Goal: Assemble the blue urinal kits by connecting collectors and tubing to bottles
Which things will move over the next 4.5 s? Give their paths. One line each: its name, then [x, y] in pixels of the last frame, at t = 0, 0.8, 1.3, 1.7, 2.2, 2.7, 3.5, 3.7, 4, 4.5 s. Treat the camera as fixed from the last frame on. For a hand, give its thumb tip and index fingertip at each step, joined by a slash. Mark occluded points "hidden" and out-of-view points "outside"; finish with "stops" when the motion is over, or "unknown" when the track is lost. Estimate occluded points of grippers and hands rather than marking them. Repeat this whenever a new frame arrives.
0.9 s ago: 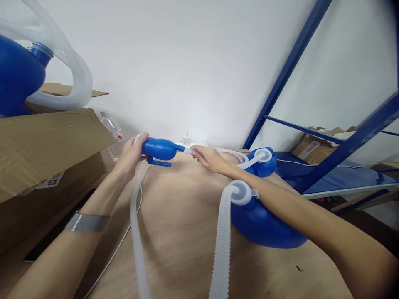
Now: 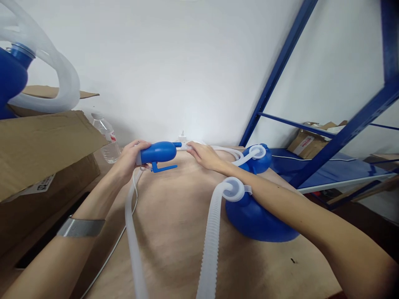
slim blue collector with hook: [159, 152] [156, 155] [157, 154] [157, 154] [163, 156] [182, 158] [182, 156] [183, 155] [185, 160] [173, 148]
white corrugated tube: [131, 233] [131, 238] [135, 241] [136, 241] [131, 233] [132, 239] [129, 244] [135, 238] [130, 232] [127, 225]
left hand: [153, 143]/[149, 147] [149, 144]/[145, 149] [153, 145]/[142, 148] [163, 156]/[150, 146] [166, 151]/[156, 145] [180, 162]/[179, 150] [181, 145]/[170, 149] [189, 156]/[173, 149] [187, 168]/[181, 156] [177, 148]/[164, 142]
right hand: [188, 149]/[185, 148] [186, 150]/[184, 149] [187, 150]/[185, 150] [187, 152]/[186, 152] [184, 156]/[184, 151] [196, 153]/[195, 157] [195, 156]/[193, 155] [195, 155]/[193, 157] [195, 161]/[192, 164] [188, 149]/[187, 143]

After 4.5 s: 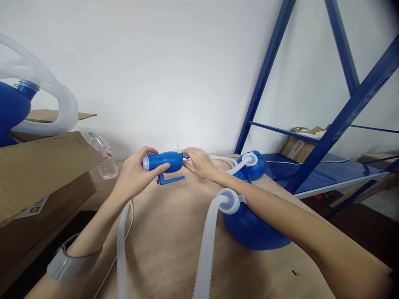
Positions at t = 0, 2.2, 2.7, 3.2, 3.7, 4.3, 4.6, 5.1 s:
slim blue collector with hook: [166, 162] [86, 119] [98, 140] [126, 165] [129, 167] [129, 162] [128, 165] [132, 167]
white corrugated tube: [121, 245] [78, 255] [105, 257] [96, 261] [98, 261] [89, 261] [102, 256] [96, 260]
left hand: [169, 162]/[157, 156] [104, 130]/[68, 108] [107, 151]/[92, 128] [129, 180]/[130, 153] [131, 184]/[131, 154] [132, 179]/[133, 150] [129, 181]/[133, 149] [134, 180]/[137, 150]
right hand: [182, 161]/[181, 156] [197, 170]/[197, 164] [197, 136]/[204, 120] [208, 149]/[206, 139] [207, 150]/[204, 143] [205, 149]/[204, 152] [208, 144]/[207, 137] [210, 143]/[206, 137]

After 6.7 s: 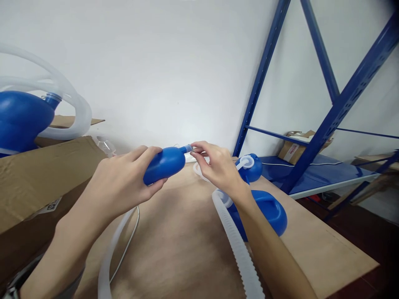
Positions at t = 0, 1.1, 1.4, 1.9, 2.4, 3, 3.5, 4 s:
slim blue collector with hook: [165, 164] [168, 155] [170, 157] [162, 167] [159, 182] [165, 176] [167, 173] [168, 178]
white corrugated tube: [112, 245] [124, 246] [124, 244] [121, 245] [118, 252] [118, 256] [116, 261] [112, 279]
left hand: [160, 174]/[157, 156] [156, 160]/[171, 156] [164, 165]/[172, 154] [167, 179]/[165, 152] [175, 168]/[176, 167] [172, 163]/[175, 166] [171, 161]/[174, 161] [177, 162]/[174, 167]
right hand: [194, 152]/[188, 148] [199, 150]/[191, 150] [198, 147]/[192, 147] [193, 157]/[190, 157] [177, 171]/[176, 167] [177, 171]/[178, 166] [182, 163]/[183, 161] [178, 171]/[180, 165]

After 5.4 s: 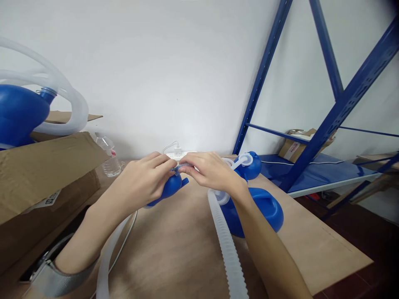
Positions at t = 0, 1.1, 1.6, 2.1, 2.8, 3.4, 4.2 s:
slim blue collector with hook: [167, 187] [166, 187] [173, 182] [172, 184] [171, 183] [171, 185] [172, 179]
white corrugated tube: [107, 253] [109, 251] [106, 270] [105, 270] [105, 267] [105, 274] [105, 265]
left hand: [166, 169]/[171, 172] [167, 171]/[163, 179] [169, 168]/[172, 175] [173, 168]/[171, 175] [171, 165]/[172, 174] [170, 165]/[172, 175] [174, 165]/[177, 163]

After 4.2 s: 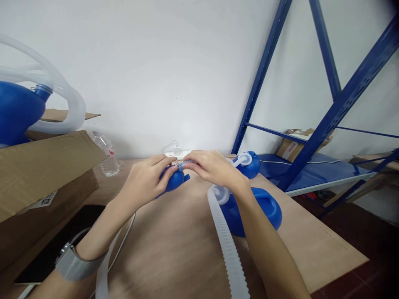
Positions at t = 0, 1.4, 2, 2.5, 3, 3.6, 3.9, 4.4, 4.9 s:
slim blue collector with hook: [171, 179] [160, 157] [162, 188] [172, 193] [169, 159] [180, 170] [176, 169] [177, 160] [172, 185]
white corrugated tube: [104, 266] [114, 245] [99, 242] [120, 206] [120, 245] [144, 244] [158, 249] [162, 244] [172, 261]
blue urinal bottle with handle: [252, 212] [252, 212] [251, 227] [223, 232] [194, 216] [182, 204] [179, 200] [183, 195] [183, 195]
coiled white corrugated tube: [229, 162] [229, 162] [229, 162] [229, 162] [229, 162] [229, 162] [229, 162] [215, 168] [218, 170]
left hand: [173, 165]/[176, 162] [157, 160]/[151, 149] [151, 191]/[158, 179] [169, 205]/[172, 188] [179, 172]/[172, 149] [184, 190]/[180, 159] [178, 188]/[173, 156] [179, 170]/[171, 150] [164, 198]/[171, 181]
right hand: [183, 163]/[183, 165] [219, 153]/[217, 136] [248, 209]/[240, 194] [224, 214]/[216, 199] [201, 195]/[193, 178] [188, 177]/[187, 165] [188, 186]/[183, 160] [237, 186]/[228, 171] [234, 187]/[230, 184]

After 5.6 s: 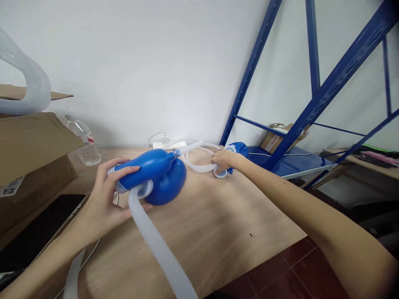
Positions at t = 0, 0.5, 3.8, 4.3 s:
slim blue collector with hook: [147, 168] [158, 155] [202, 149] [202, 149]
white corrugated tube: [153, 237] [184, 233] [122, 199] [119, 175]
blue urinal bottle with handle: [237, 152] [234, 158] [226, 155] [226, 155]
coiled white corrugated tube: [202, 159] [215, 167] [219, 167] [219, 167]
blue collector with wide white rim: [222, 171] [243, 181] hidden [155, 227]
left hand: [147, 198]/[140, 168] [155, 170]/[153, 154] [150, 179]/[156, 172] [115, 231]/[118, 211]
right hand: [218, 173]/[213, 166] [241, 175]/[237, 174] [127, 224]/[131, 236] [128, 181]/[129, 176]

